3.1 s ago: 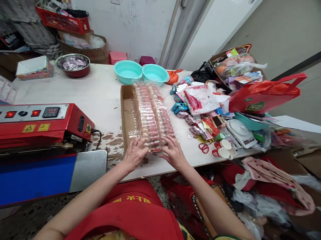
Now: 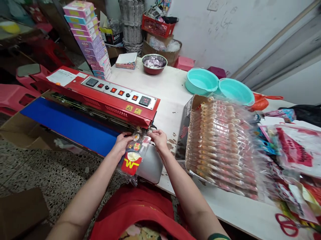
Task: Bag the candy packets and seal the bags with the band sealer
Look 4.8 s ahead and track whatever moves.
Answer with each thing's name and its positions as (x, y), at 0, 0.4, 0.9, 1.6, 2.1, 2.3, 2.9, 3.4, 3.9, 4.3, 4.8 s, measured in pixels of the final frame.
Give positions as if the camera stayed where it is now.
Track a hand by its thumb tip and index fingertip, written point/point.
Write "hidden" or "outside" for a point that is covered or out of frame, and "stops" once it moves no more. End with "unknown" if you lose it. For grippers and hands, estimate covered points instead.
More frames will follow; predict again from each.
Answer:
bagged fries candy packet: (134, 156) (134, 153) (32, 111) (32, 111) (32, 111) (32, 111) hidden hidden hidden hidden hidden
bagged fries candy packet: hidden hidden hidden (286, 194) (220, 205) (163, 180) (139, 164) (132, 154) (121, 147) (107, 137) (85, 119)
bagged fries candy packet: hidden hidden hidden hidden hidden hidden hidden hidden hidden (242, 185) (242, 174)
left hand: (137, 137)/(131, 134) (130, 135)/(126, 132) (136, 137)/(132, 129) (222, 179)/(220, 172) (180, 139)/(174, 140) (158, 137)/(155, 139) (143, 137)/(142, 137) (138, 136)/(135, 135) (134, 133)/(130, 122) (213, 180)/(223, 187) (208, 139)/(202, 130)
right hand: (148, 132)/(154, 132) (147, 130)/(151, 131) (222, 171)/(226, 168) (244, 195)/(247, 194) (191, 146)/(192, 145) (168, 144)/(171, 143) (152, 142)/(156, 138) (149, 135)/(154, 134) (204, 171)/(214, 166) (234, 198)/(235, 194) (231, 144)/(231, 145)

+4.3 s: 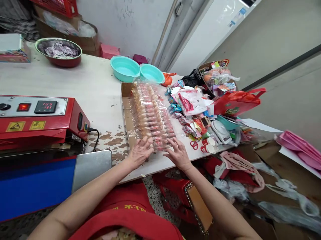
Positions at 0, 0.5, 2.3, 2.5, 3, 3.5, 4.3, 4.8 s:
bagged fries candy packet: (158, 145) (88, 162) outside outside outside outside hidden hidden
bagged fries candy packet: hidden hidden hidden (155, 147) (150, 140) (96, 173) (73, 182) (11, 193)
left hand: (149, 151)/(156, 151) (110, 127)/(111, 119) unknown
right hand: (164, 154)/(164, 151) (127, 124)/(131, 124) (144, 155)/(149, 147) (161, 157)/(162, 150) (160, 144)/(162, 144) (99, 143)/(107, 140) (78, 145)/(91, 140) (111, 152)/(115, 148)

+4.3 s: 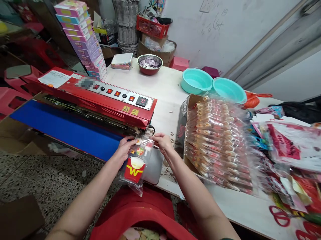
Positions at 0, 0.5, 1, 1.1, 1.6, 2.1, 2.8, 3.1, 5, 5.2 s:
bagged fries candy packet: (137, 162) (110, 147) hidden hidden hidden hidden hidden hidden hidden hidden
bagged fries candy packet: hidden hidden (222, 178) (226, 179) (210, 171) (156, 170) (129, 157) (110, 147) hidden hidden
row of bagged candy packets: hidden hidden hidden hidden (218, 131) (218, 131) (218, 131) (218, 131) hidden (211, 126)
left hand: (140, 139)/(135, 138) (114, 132)/(104, 127) (208, 179)/(213, 181) (210, 178)/(214, 178) (211, 143)/(205, 139) (158, 140)/(156, 141) (131, 136)/(128, 134) (118, 132)/(109, 125) unknown
right hand: (149, 136)/(156, 136) (174, 156)/(177, 154) (228, 192)/(230, 186) (233, 194)/(235, 190) (233, 153)/(232, 152) (167, 146)/(169, 145) (145, 132)/(150, 132) (171, 161)/(174, 158) unknown

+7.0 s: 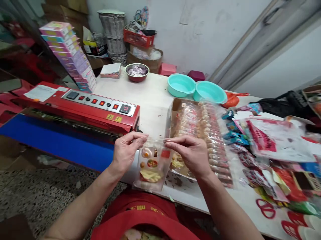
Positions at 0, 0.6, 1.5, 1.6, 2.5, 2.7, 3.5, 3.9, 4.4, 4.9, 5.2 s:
bagged fries candy packet: hidden (104, 156) (101, 151) (95, 149) (26, 137) (26, 137) hidden hidden hidden hidden hidden
bagged fries candy packet: hidden hidden hidden hidden (139, 163) (108, 164) (103, 158) outside stops
bagged fries candy packet: hidden hidden hidden hidden hidden hidden (176, 159) (183, 159) (168, 160) (129, 176) (119, 169)
left hand: (147, 138)/(147, 137) (126, 140)/(127, 147) (115, 141)/(112, 141) unknown
right hand: (165, 143)/(167, 142) (137, 146)/(139, 147) (129, 137)/(134, 136) (143, 142)/(150, 135) (172, 146)/(175, 146) (157, 149)/(160, 149) (138, 139)/(144, 135) (192, 150)/(196, 149) (188, 149)/(188, 149) (142, 148)/(146, 147) (132, 142)/(138, 141)

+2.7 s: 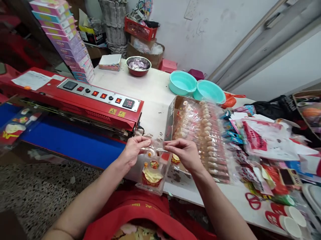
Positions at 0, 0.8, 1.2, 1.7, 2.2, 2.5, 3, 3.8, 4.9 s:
bagged fries candy packet: (153, 168) (111, 155) outside outside outside outside outside outside hidden
bagged fries candy packet: hidden (181, 156) (186, 156) (185, 159) (135, 173) (123, 165) (90, 151) outside hidden
left hand: (153, 141)/(152, 141) (110, 135)/(107, 136) (112, 136)/(107, 131) (170, 143)/(166, 129) (139, 136)/(137, 141) (127, 138)/(124, 138) (96, 132)/(87, 128) unknown
right hand: (166, 146)/(168, 146) (142, 136)/(148, 132) (194, 147)/(198, 146) (202, 147)/(202, 147) (147, 145)/(150, 143) (136, 138)/(140, 137) unknown

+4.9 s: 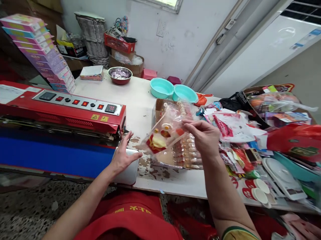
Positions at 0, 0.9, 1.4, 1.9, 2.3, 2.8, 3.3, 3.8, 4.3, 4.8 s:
clear tray of fries and egg candy: (162, 137) (110, 172) (110, 173) (110, 174) (112, 173) (122, 162) (123, 161) (121, 162) (121, 159) (125, 158)
clear plastic bag: (164, 135) (100, 175) (101, 176) (101, 178) (100, 179) (82, 185) (78, 187) (69, 186) stops
left hand: (139, 152)/(132, 133) (109, 171)/(110, 167) (110, 171)/(113, 167) (109, 171)/(112, 167) (107, 174)/(108, 168) (93, 175)/(94, 168) (95, 168)/(92, 157) (120, 170)/(119, 158) (117, 168)/(118, 158) (118, 167)/(118, 159)
right hand: (183, 126)/(186, 128) (127, 164)/(128, 150) (125, 153)/(130, 149) (124, 156)/(129, 149) (128, 160)/(133, 160) (135, 152)/(143, 154) (136, 150)/(140, 149) (124, 160)/(122, 157) (122, 157)/(122, 157) (139, 147)/(142, 150)

